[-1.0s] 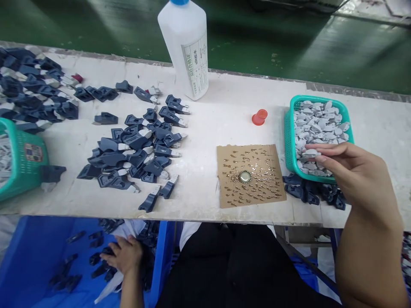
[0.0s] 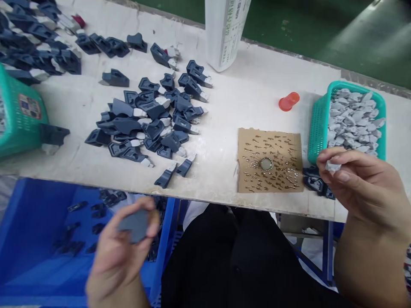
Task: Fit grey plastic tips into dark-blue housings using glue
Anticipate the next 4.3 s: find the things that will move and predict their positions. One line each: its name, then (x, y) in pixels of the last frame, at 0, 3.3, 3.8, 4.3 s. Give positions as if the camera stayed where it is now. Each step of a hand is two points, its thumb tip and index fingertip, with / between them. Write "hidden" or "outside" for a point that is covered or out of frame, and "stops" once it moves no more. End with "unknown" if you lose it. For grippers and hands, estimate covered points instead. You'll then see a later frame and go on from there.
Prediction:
dark-blue housing: (135, 224) (207, 120) (208, 117) (208, 117)
left hand: (154, 231)/(157, 205) (212, 125)/(214, 111) unknown
right hand: (327, 174)/(331, 165) (363, 145)/(374, 130) (327, 136)/(326, 135) (362, 150)/(352, 148)

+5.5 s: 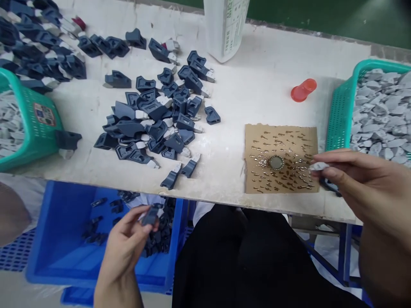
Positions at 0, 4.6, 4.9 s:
dark-blue housing: (150, 217) (226, 106) (226, 106)
right hand: (318, 170)/(315, 157) (361, 138)/(343, 137) (364, 137)/(354, 135)

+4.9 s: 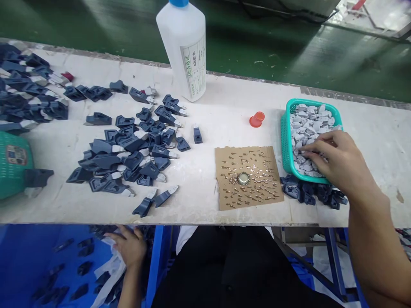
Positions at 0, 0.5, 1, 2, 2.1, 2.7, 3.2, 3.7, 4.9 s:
dark-blue housing: hidden (119, 259) (195, 228) (214, 198) (212, 202) (220, 207) (213, 207) (219, 210) (182, 141)
grey plastic tip: hidden (318, 168) (291, 179) (262, 180) (260, 180) (246, 181) (241, 191) (236, 205) (192, 140)
left hand: (137, 226)/(122, 225) (133, 249)/(126, 250) (186, 226)/(195, 222) (211, 198)/(220, 194) (215, 213)/(223, 196) (234, 231)/(224, 206) (226, 211)/(220, 208) (225, 213)/(224, 209) unknown
right hand: (307, 153)/(302, 152) (320, 169)/(314, 163) (294, 179)/(290, 174) unknown

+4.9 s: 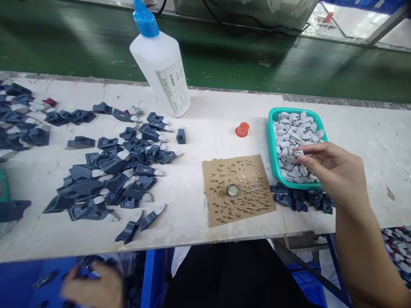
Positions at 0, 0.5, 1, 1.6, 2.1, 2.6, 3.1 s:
dark-blue housing: hidden hidden (59, 279) (206, 237) (207, 230) (200, 232) (207, 228)
grey plastic tip: (299, 154) (290, 180) (280, 192) (248, 192) (236, 194) (231, 206) (224, 220)
right hand: (299, 157)/(298, 152) (288, 183)/(286, 175) (285, 190)/(276, 186) (251, 194)/(250, 193) (248, 196)/(235, 198) unknown

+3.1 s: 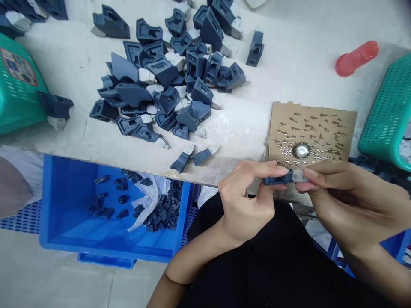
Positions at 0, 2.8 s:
right hand: (302, 180)/(304, 187) (410, 157)/outside

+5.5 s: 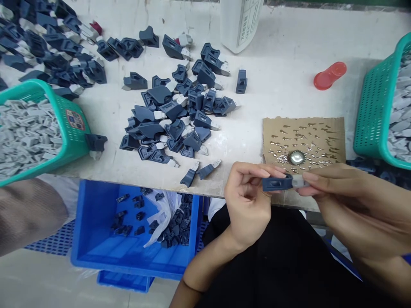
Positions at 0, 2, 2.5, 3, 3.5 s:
dark-blue housing: hidden hidden hidden (194, 237) (278, 180)
grey plastic tip: hidden outside outside outside (311, 159)
left hand: (283, 181)/(268, 182) (162, 184)/(148, 182) unknown
right hand: (310, 189)/(304, 192) outside outside outside (321, 163)/(315, 161)

